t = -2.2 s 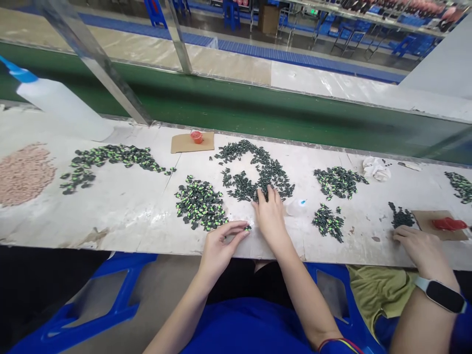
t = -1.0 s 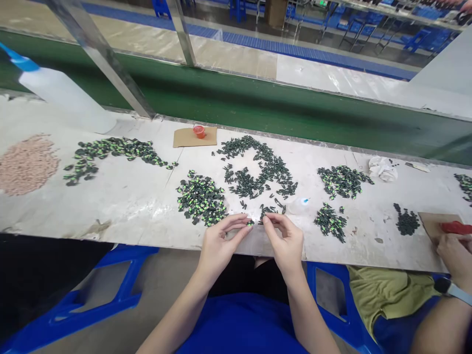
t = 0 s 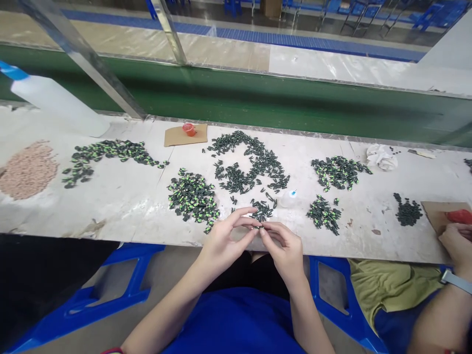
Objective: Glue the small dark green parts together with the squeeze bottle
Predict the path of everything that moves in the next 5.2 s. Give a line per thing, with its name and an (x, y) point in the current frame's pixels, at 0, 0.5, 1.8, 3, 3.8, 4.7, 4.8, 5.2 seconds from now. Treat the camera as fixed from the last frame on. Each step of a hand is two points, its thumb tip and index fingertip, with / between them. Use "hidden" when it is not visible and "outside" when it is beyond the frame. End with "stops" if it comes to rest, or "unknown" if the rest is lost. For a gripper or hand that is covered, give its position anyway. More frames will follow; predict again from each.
small squeeze bottle with blue tip: (286, 199) (286, 199) (286, 199) (286, 199) (289, 206) (268, 219) stops
small black and lime green part: (260, 226) (267, 232) (270, 240) hidden hidden hidden hidden hidden
left hand: (256, 229)/(257, 211) (258, 230)/(272, 211) (266, 231)/(273, 211) (215, 227)/(210, 226) (235, 221)/(239, 223) stops
right hand: (261, 232)/(258, 226) (268, 234)/(264, 231) (274, 241)/(267, 245) (298, 216)/(314, 201) (290, 209)/(294, 203) (264, 213)/(265, 222) stops

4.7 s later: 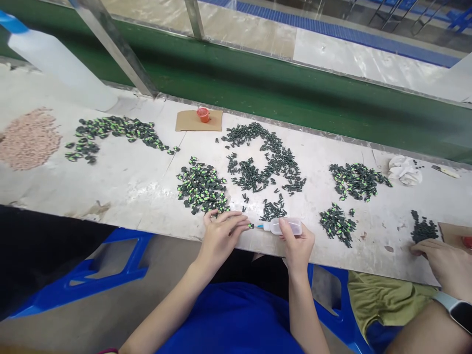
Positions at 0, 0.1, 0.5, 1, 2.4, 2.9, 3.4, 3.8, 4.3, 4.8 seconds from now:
small squeeze bottle with blue tip: (283, 227) (282, 227) (280, 226) (279, 225) (286, 230) (314, 214) (313, 220) stops
small black and lime green part: (251, 225) (251, 226) (251, 226) (251, 226) (251, 226) (251, 227) (251, 227) (260, 231) (263, 236) (270, 245)
tiny dark green piece: hidden hidden hidden hidden hidden hidden hidden (271, 229) (266, 236) (273, 244)
left hand: (244, 222)/(248, 223) (244, 222)/(248, 223) (245, 222)/(248, 224) (245, 222)/(248, 224) (244, 224)/(248, 225) (247, 227)/(251, 227) (246, 225)/(250, 227) (254, 230)/(259, 231) (258, 233)/(264, 235) (262, 238)/(273, 245)
right hand: (279, 220)/(278, 228) (278, 219)/(276, 226) (277, 219)/(275, 225) (277, 219)/(275, 226) (287, 223)/(284, 227) (305, 218)/(326, 211) (284, 224)/(281, 221) (275, 232)/(270, 229) (268, 237)/(266, 236) (273, 245)/(275, 235)

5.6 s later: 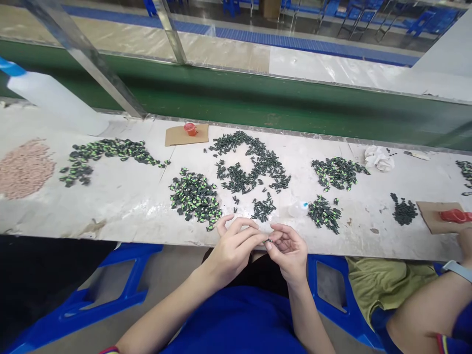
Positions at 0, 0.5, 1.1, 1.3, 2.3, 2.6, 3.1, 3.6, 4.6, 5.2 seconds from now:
small squeeze bottle with blue tip: (297, 209) (297, 209) (293, 216) (290, 222) (262, 222) (262, 222) (263, 223) (263, 223) (297, 204) (297, 204)
small black and lime green part: hidden hidden (236, 220) (240, 222) (241, 223) (242, 223) (242, 223) (243, 223) (241, 223) (248, 225)
tiny dark green piece: hidden hidden hidden hidden hidden hidden hidden hidden (263, 218) (254, 223)
left hand: (256, 234)/(268, 241) (230, 218)/(235, 215) (230, 221)/(236, 220) (235, 224)/(243, 218) (236, 225)/(237, 219) (236, 225)/(237, 219) (235, 224)/(237, 219) (235, 227)/(236, 220) (231, 224)/(236, 225) (242, 226)/(249, 223)
right hand: (265, 242)/(270, 228) (320, 220)/(325, 216) (283, 220)/(295, 218) (285, 224)/(290, 220) (260, 220)/(263, 225) (260, 219)/(264, 226) (261, 220)/(266, 227) (261, 221)/(267, 229) (273, 224)/(263, 220) (258, 228)/(251, 222)

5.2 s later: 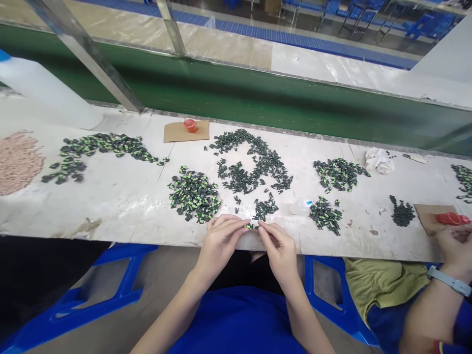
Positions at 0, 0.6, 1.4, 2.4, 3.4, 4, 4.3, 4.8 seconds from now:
small squeeze bottle with blue tip: (301, 207) (301, 207) (301, 207) (301, 207) (289, 222) (273, 224) stops
small black and lime green part: (251, 226) (253, 236) (261, 236) (327, 227) hidden hidden hidden hidden
tiny dark green piece: (257, 225) (255, 235) (263, 235) hidden hidden hidden hidden hidden
left hand: (246, 227)/(252, 224) (247, 232)/(256, 235) (255, 232)/(265, 234) (245, 220)/(250, 212) (242, 226)/(244, 223) (239, 223)/(243, 225) stops
right hand: (262, 230)/(254, 223) (256, 238)/(251, 240) (265, 239)/(259, 237) (322, 231)/(323, 228) (285, 225)/(283, 218) (269, 221)/(269, 227) stops

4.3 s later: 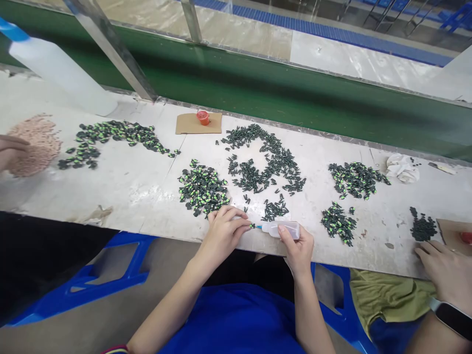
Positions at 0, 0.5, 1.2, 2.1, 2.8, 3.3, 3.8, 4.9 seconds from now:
small squeeze bottle with blue tip: (281, 229) (281, 230) (284, 230) (318, 218) (311, 214) stops
small black and lime green part: (252, 225) (252, 226) (252, 226) (252, 227) (248, 226) (253, 225) (261, 229) (268, 234)
tiny dark green piece: hidden hidden hidden hidden hidden (268, 223) (263, 228) (270, 234)
left hand: (248, 224)/(251, 227) (247, 225)/(251, 227) (247, 224)/(250, 227) (248, 226)/(251, 228) (244, 225)/(247, 226) (249, 227)/(253, 223) (255, 230)/(261, 228) (258, 230)/(269, 233)
right hand: (279, 226)/(277, 234) (280, 225)/(276, 232) (282, 225)/(281, 236) (306, 220)/(326, 220) (267, 223)/(255, 222) (272, 224)/(267, 221) (266, 229)/(263, 227) (271, 240)/(268, 237)

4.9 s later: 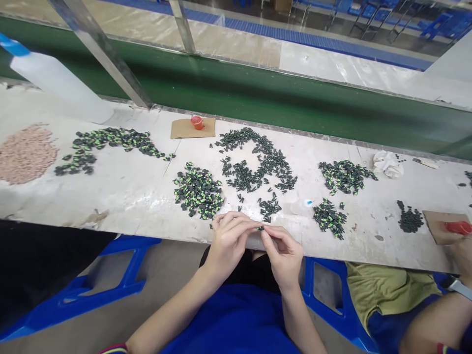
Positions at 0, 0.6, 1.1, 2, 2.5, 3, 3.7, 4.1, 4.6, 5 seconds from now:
small squeeze bottle with blue tip: (301, 207) (301, 207) (301, 207) (307, 209) (314, 226) (277, 228) (269, 226) stops
small black and lime green part: (260, 228) (265, 237) (270, 243) hidden hidden hidden hidden hidden hidden hidden
left hand: (251, 224)/(261, 227) (250, 230)/(266, 238) (258, 237)/(273, 240) (215, 212)/(220, 216) (231, 214)/(236, 219) (240, 228)/(242, 222) (238, 225)/(240, 220) stops
right hand: (263, 234)/(260, 231) (263, 241)/(268, 235) (269, 244)/(272, 237) (294, 211)/(307, 207) (313, 226)/(310, 220) (273, 224)/(272, 228) (265, 222)/(265, 227) (266, 222)/(266, 230) stops

